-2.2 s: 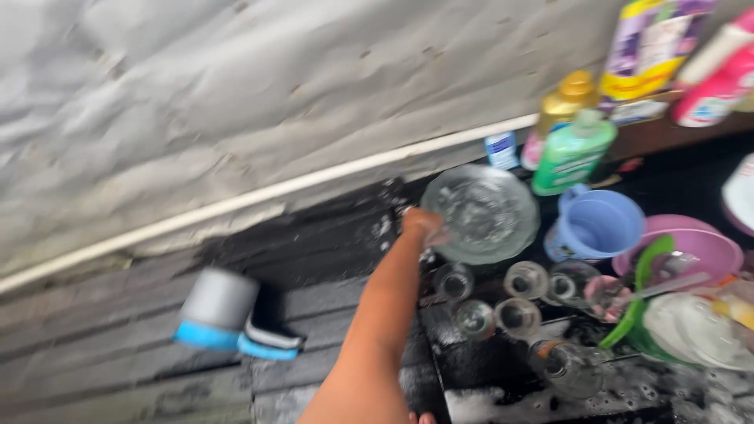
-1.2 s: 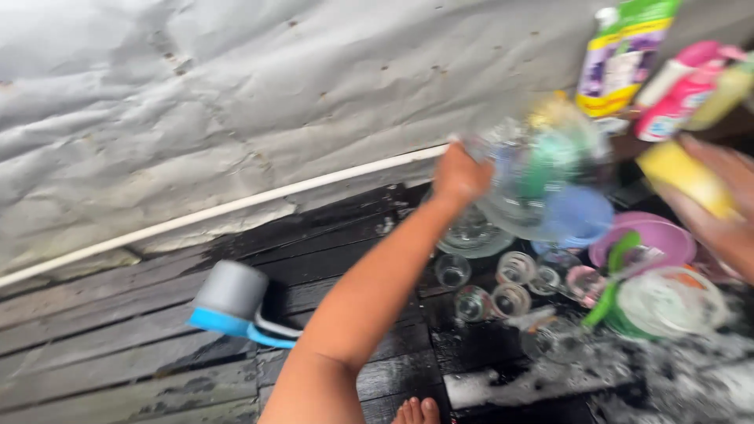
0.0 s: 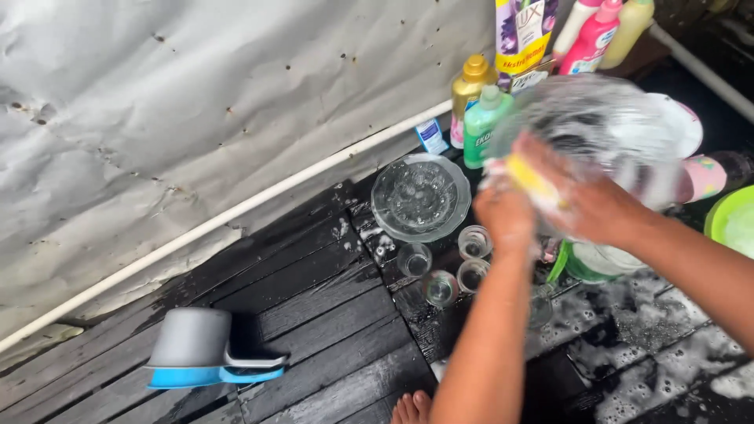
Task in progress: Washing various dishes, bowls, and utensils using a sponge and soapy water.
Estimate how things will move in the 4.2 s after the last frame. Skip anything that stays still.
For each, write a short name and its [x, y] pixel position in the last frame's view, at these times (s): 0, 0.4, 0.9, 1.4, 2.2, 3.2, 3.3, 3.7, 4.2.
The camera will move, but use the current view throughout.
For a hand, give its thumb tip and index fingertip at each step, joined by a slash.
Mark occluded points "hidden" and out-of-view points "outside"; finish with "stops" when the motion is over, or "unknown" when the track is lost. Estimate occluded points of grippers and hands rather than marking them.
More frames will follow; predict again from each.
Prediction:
clear scalloped glass plate: [586, 147] [614, 168] [583, 173] [604, 187] [627, 123] [607, 175] [621, 157] [635, 168] [604, 177]
yellow sponge: [530, 179] [541, 155] [665, 119] [525, 158] [714, 121] [630, 210] [651, 182] [657, 123] [588, 225]
left hand: [507, 164]/[526, 175] [528, 175]/[543, 168] [514, 184]/[521, 178] [521, 190]/[537, 202] [548, 153]/[548, 140] [552, 206]/[555, 197] [562, 205]/[552, 192] [561, 198]/[562, 190] [522, 201]/[542, 192]
right hand: [549, 188]/[530, 132] [558, 179]/[571, 112] [664, 139]/[673, 89] [524, 200]/[507, 166] [683, 142]/[695, 124] [636, 226]/[683, 177] [666, 230]/[677, 176] outside/[711, 46] [605, 271]/[584, 226]

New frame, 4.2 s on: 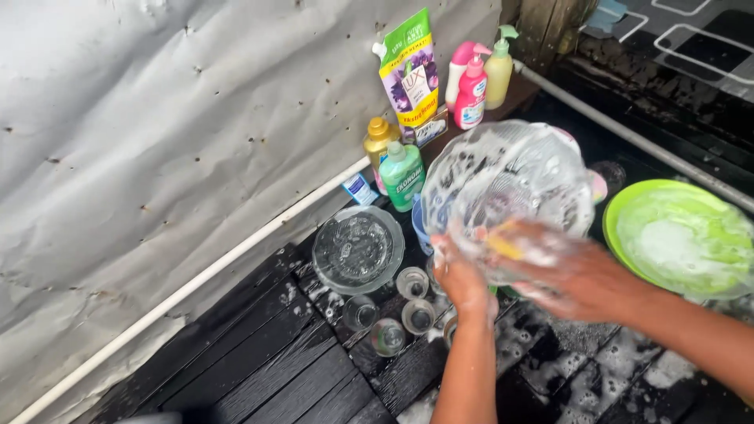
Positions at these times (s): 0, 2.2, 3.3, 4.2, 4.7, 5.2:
clear scalloped glass plate: [507, 200] hidden hidden hidden outside outside
clear patterned glass plate: [358, 249] [363, 239] [370, 233] [500, 175] [676, 239] [678, 244]
yellow sponge: [504, 245] hidden hidden [536, 168] [620, 191] [580, 210]
left hand: [445, 233]/[462, 221] [339, 256]/[317, 268] [343, 255]/[334, 256] [419, 185]/[410, 162] [516, 237]/[531, 232] [527, 260]/[536, 242]

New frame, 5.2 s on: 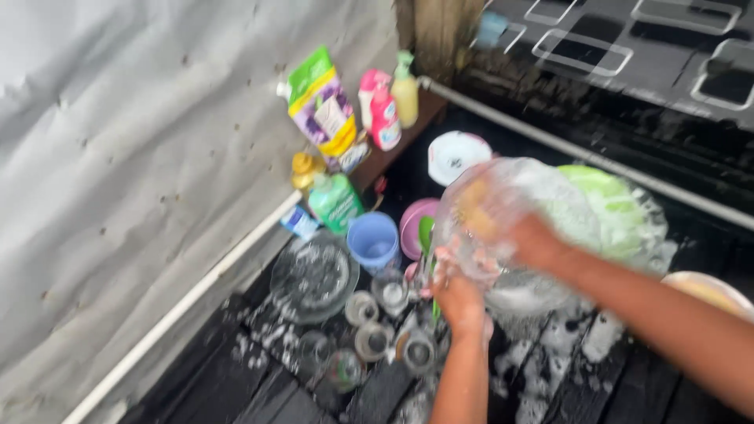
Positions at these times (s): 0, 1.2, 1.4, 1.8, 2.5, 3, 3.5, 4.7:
clear patterned glass plate: [516, 236] [415, 208] [414, 193] [402, 201] [428, 211] [453, 217] [470, 238] [634, 209]
yellow sponge: [477, 210] [457, 245] [480, 190] [455, 212] [476, 219] [547, 146] [489, 229] [700, 222]
left hand: [447, 264]/[453, 245] [398, 245]/[395, 230] [381, 244]/[383, 228] [381, 242]/[387, 227] [397, 251]/[390, 228] [403, 255]/[407, 226] [410, 272]/[423, 247] [455, 230]/[456, 216]
right hand: [480, 241]/[470, 203] [452, 242]/[474, 205] [466, 217]/[466, 206] [454, 231]/[460, 199] [496, 227]/[497, 210] [517, 172]/[529, 135] [480, 258]/[463, 226] [717, 239]/[692, 214]

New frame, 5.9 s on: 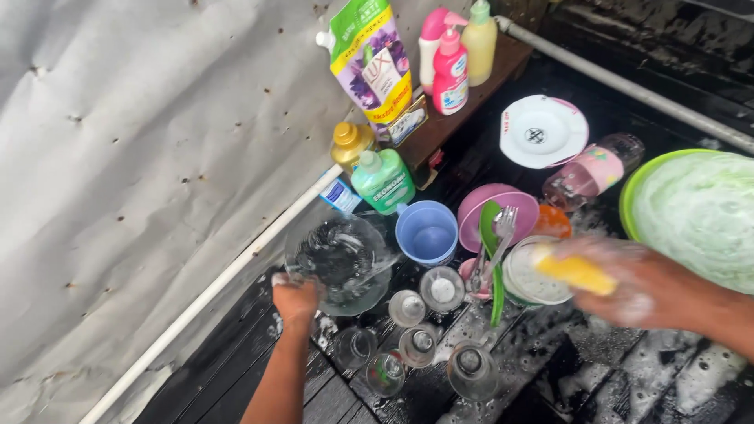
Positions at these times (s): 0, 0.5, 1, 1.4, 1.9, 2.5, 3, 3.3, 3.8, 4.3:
clear ribbed glass plate: [338, 257] [320, 251] [550, 213] [572, 238] [525, 199] [555, 188] [550, 173] [560, 196] [599, 214] [670, 260]
yellow sponge: [575, 273] [538, 273] [507, 208] [521, 178] [445, 213] [579, 251] [601, 202] [614, 240] [639, 255] [734, 175]
left hand: [311, 277]/[297, 275] [270, 271]/[258, 259] [460, 237]/[469, 218] [481, 258]/[490, 235] [433, 236]/[451, 212] [493, 249]/[476, 228] [510, 228]/[495, 200] [532, 246]/[521, 220] [541, 265]/[535, 246] [570, 278]/[573, 263]
right hand: [578, 295]/[560, 255] [545, 272]/[526, 260] [529, 275]/[496, 234] [521, 236]/[489, 197] [463, 260]/[426, 228] [579, 223]/[587, 212] [603, 224]/[605, 196] [641, 234]/[648, 207] [653, 255]/[681, 223] outside

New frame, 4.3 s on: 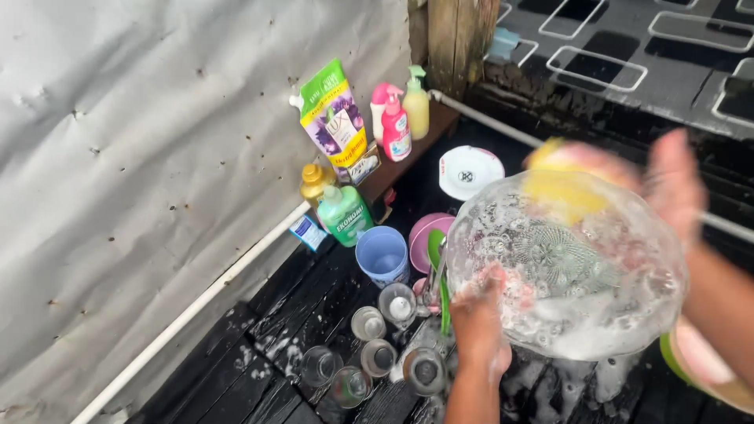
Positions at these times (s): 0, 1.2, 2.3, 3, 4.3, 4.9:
clear ribbed glass plate: [563, 264] [524, 264] [637, 237] [630, 237] [643, 220] [643, 220]
yellow sponge: [563, 186] [610, 233] [692, 261] [708, 260] hidden hidden
small white dish with black emblem: [470, 173] [470, 173] [470, 173] [470, 173] [470, 170] [426, 195]
left hand: [496, 283]/[498, 273] [461, 289]/[465, 269] [439, 289]/[439, 284] [406, 284]/[404, 280] [451, 168]/[440, 169] [418, 194]/[405, 180]
right hand: [706, 138]/[600, 142] [578, 278]/[575, 253] [685, 249]/[690, 252] [703, 248]/[714, 246] [468, 347]/[440, 319] [489, 317]/[473, 303]

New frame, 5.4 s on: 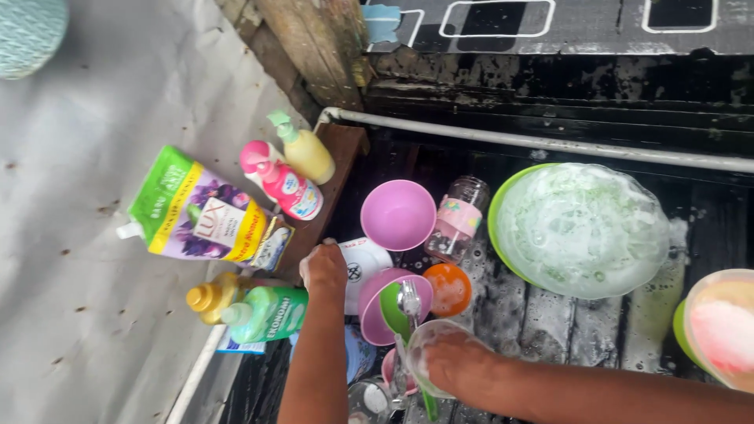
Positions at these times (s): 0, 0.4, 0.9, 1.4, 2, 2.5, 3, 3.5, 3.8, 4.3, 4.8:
yellow sponge: hidden hidden [416, 376] [505, 318] [509, 354] [446, 284] [418, 347] [435, 357] [452, 367] [470, 382] [506, 398]
clear bottle with pink label: [457, 218] [469, 217] [418, 215] [406, 369] [450, 397] [429, 251] [387, 305] [413, 317] [427, 328] [425, 349] [451, 360]
left hand: [333, 249]/[331, 251] [484, 255]/[467, 203] [438, 240]/[406, 191] [373, 406]/[401, 315] outside/[459, 381] [339, 322]/[357, 286] [321, 339]/[359, 292] [317, 348]/[359, 304] [344, 359]/[369, 320] [337, 401]/[367, 335] [351, 401]/[386, 347]
right hand: [431, 388]/[412, 382] [458, 380]/[440, 371] [436, 384]/[415, 373] [526, 318]/[506, 286] [528, 350]/[509, 320] [465, 319]/[449, 296] [434, 385]/[410, 326] [442, 407]/[422, 322] [464, 413]/[448, 372] outside/[462, 374] [548, 422]/[506, 363]

